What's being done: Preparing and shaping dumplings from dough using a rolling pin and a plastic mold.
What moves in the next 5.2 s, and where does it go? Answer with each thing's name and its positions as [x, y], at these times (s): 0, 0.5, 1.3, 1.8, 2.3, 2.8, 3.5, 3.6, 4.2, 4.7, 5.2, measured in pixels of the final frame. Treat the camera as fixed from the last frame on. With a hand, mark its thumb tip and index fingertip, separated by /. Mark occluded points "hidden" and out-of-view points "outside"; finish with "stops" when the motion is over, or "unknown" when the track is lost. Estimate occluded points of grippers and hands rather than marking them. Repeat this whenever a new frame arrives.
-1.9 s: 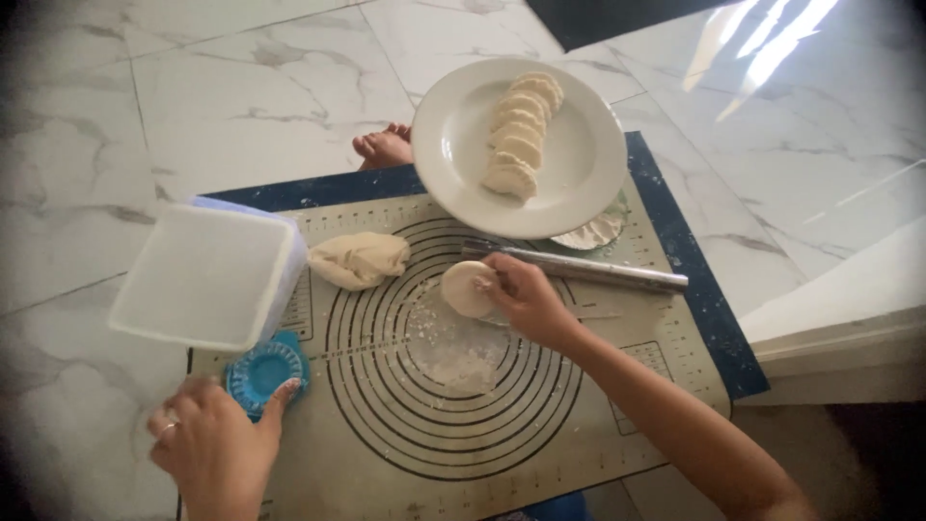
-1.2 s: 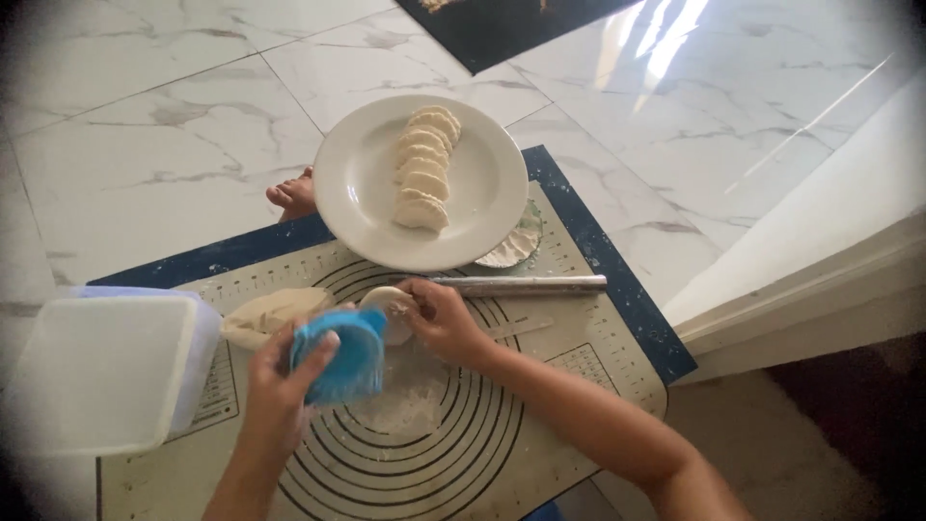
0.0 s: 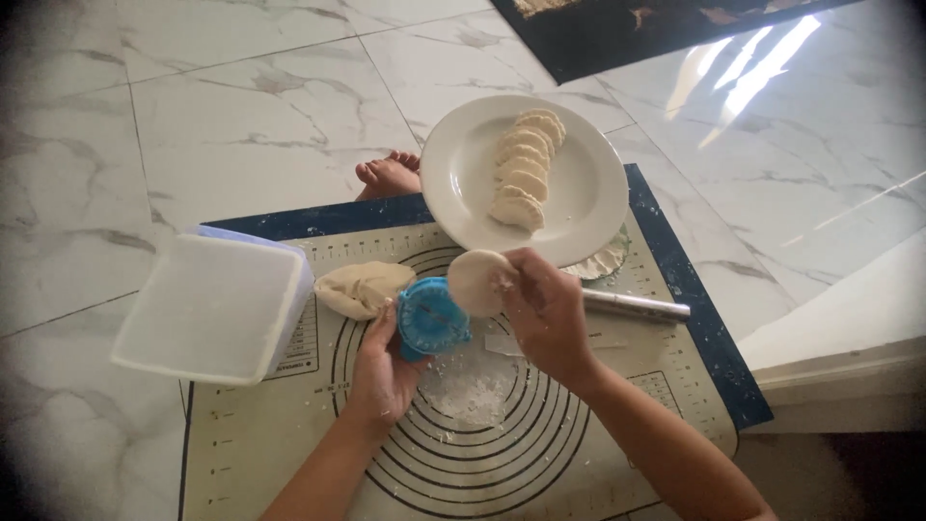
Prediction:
blue plastic dumpling mold: [431, 317] [426, 305] [431, 295] [439, 295] [444, 298] [446, 301] [455, 305] [465, 309] [505, 341] [505, 343] [489, 336]
round dough wrapper shaped into a dumpling: [480, 282] [434, 314] [434, 302] [439, 308] [443, 310] [448, 303] [461, 299] [469, 304] [508, 339] [507, 341] [490, 331]
left hand: [390, 299]/[413, 294] [389, 304]/[421, 301] [448, 332]/[408, 288] [430, 300]/[413, 289] [426, 300]/[421, 289] [410, 302]/[408, 287] [446, 320]/[449, 298] [463, 326]/[458, 304] [512, 350]/[499, 343] [516, 358]/[496, 348] [506, 352]/[487, 342]
right hand: [501, 274]/[486, 273] [444, 300]/[437, 295] [450, 280]/[454, 249] [453, 297]/[462, 257] [447, 311]/[463, 264] [460, 296]/[472, 258] [498, 286]/[463, 266] [506, 289]/[461, 266] [520, 290]/[487, 313] [522, 294]/[492, 321] [518, 277]/[477, 307]

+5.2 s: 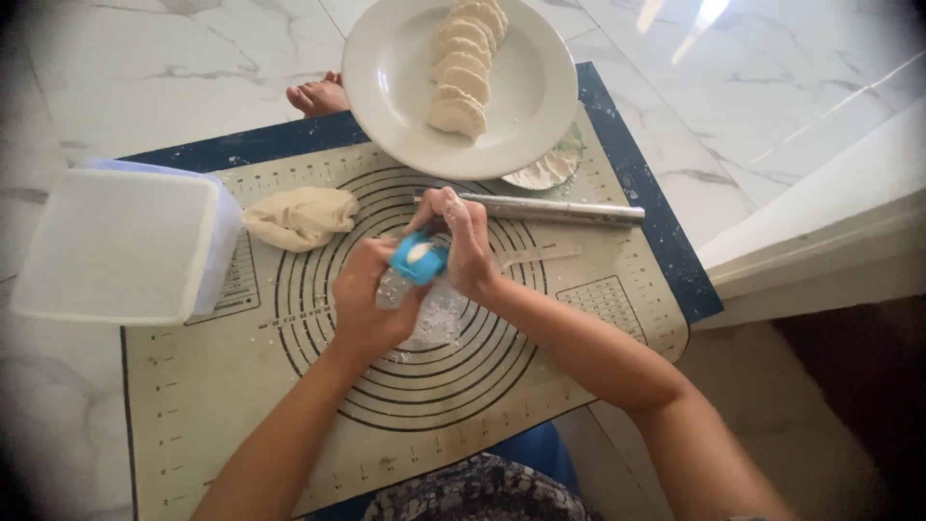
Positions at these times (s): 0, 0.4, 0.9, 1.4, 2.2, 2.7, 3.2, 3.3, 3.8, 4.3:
blue plastic dumpling mold: [418, 259] [361, 263] [326, 238] [333, 238] [335, 255] [341, 255] [370, 210] [373, 212] [352, 211] [347, 226]
round dough wrapper shaped into a dumpling: [420, 253] [385, 254] [347, 256] [358, 256] [351, 259] [347, 260] [369, 227] [370, 228] [347, 228] [340, 238]
left hand: [435, 272]/[415, 264] [347, 251]/[356, 236] [296, 230]/[303, 229] [320, 235]/[318, 227] [339, 251]/[330, 230] [332, 272]/[335, 216] [351, 229]/[347, 196] [353, 232]/[357, 203] [332, 221]/[333, 200] [343, 219]/[339, 207]
right hand: [446, 195]/[408, 232] [370, 246]/[349, 224] [364, 268]/[377, 244] [355, 275]/[363, 238] [372, 259]/[370, 237] [384, 243]/[375, 237] [414, 201]/[404, 193] [412, 195]/[405, 187] [393, 220]/[369, 207] [384, 239]/[376, 241]

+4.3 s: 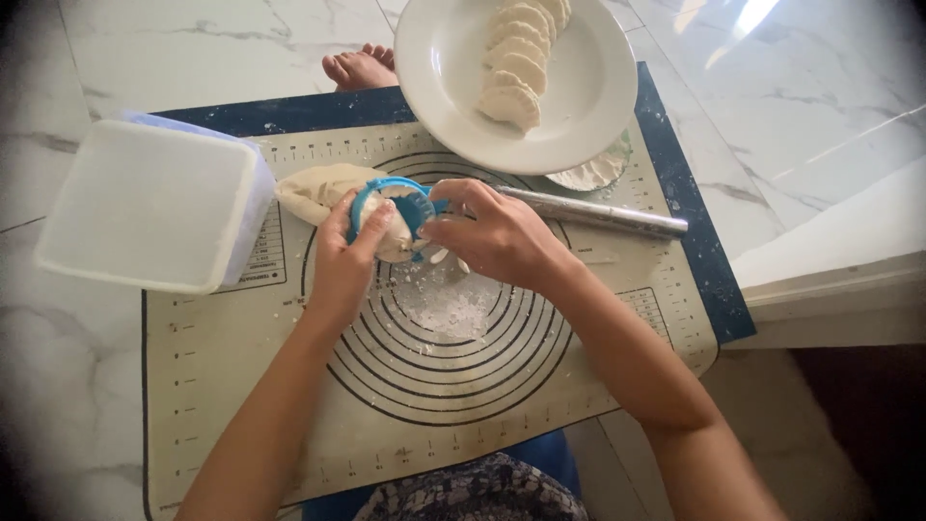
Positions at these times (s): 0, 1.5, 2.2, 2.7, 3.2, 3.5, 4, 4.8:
blue plastic dumpling mold: [392, 216] [373, 197] [384, 203] [410, 202] [409, 207] [414, 209] [405, 209] [405, 214]
round dough wrapper shaped into a dumpling: [383, 227] [376, 217] [384, 215] [431, 226] [429, 223] [430, 235] [430, 243] [419, 256]
left hand: [392, 208]/[383, 195] [379, 213]/[343, 181] [357, 226]/[355, 178] [403, 227]/[375, 180] [409, 222]/[357, 182] [403, 225]/[366, 184] [408, 219]/[387, 220] [390, 216]/[396, 211]
right hand: [433, 233]/[424, 234] [412, 246]/[409, 205] [415, 253]/[412, 224] [429, 233]/[417, 198] [420, 253]/[416, 194] [429, 259]/[424, 208] [422, 263]/[422, 216] [404, 274]/[412, 228]

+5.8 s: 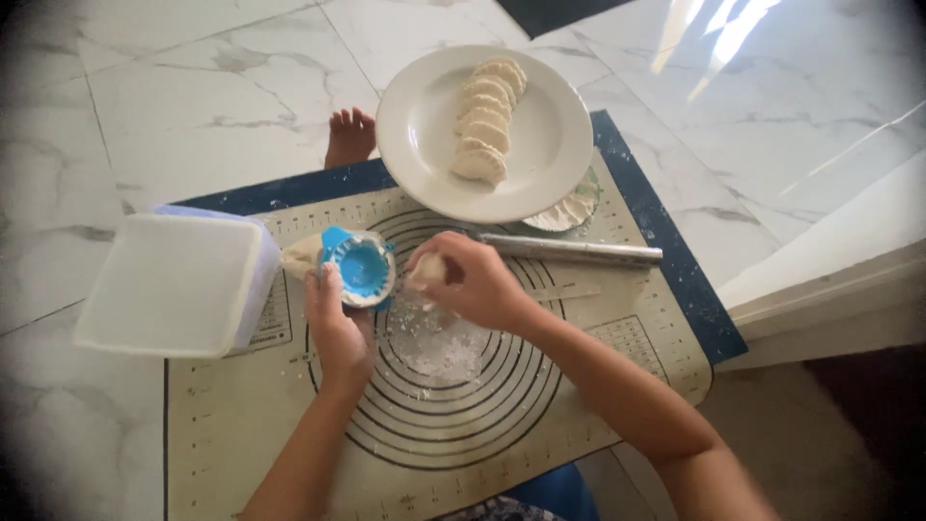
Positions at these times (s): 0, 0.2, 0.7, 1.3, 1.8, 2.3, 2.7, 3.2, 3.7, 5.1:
blue plastic dumpling mold: [359, 268] [364, 269] [357, 268] [357, 271] [360, 270] [372, 299] [365, 301] [374, 295] [387, 307] [375, 302]
round dough wrapper shaped into a dumpling: [428, 275] [458, 234] [453, 171] [448, 172] [459, 175] [449, 172] stops
clear plastic knife: [544, 294] [544, 294] [544, 294] [544, 294] [544, 294] [544, 294] [505, 307] [452, 277] stops
left hand: [325, 268]/[338, 271] [332, 271]/[344, 269] [321, 270]/[336, 271] [327, 273]/[341, 269] [329, 264]/[341, 262] [359, 281]/[366, 253] [335, 277]/[356, 245] [310, 285]/[353, 262] [338, 275]/[391, 248] [346, 266]/[407, 280]
right hand: [416, 286]/[414, 266] [451, 232]/[444, 218] [481, 179]/[480, 161] [472, 165]/[463, 164] [476, 167]/[463, 167] [487, 305]/[493, 300] [502, 318]/[493, 298] [419, 272]/[405, 258] [423, 279]/[409, 273] [420, 283]/[407, 278]

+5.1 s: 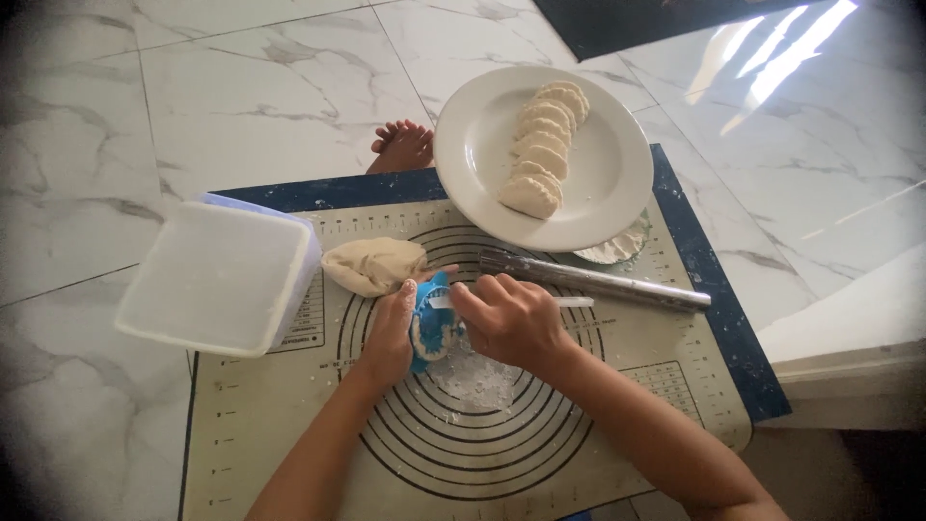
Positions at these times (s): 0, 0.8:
left hand: [410, 281]/[464, 300] [422, 288]/[466, 262]

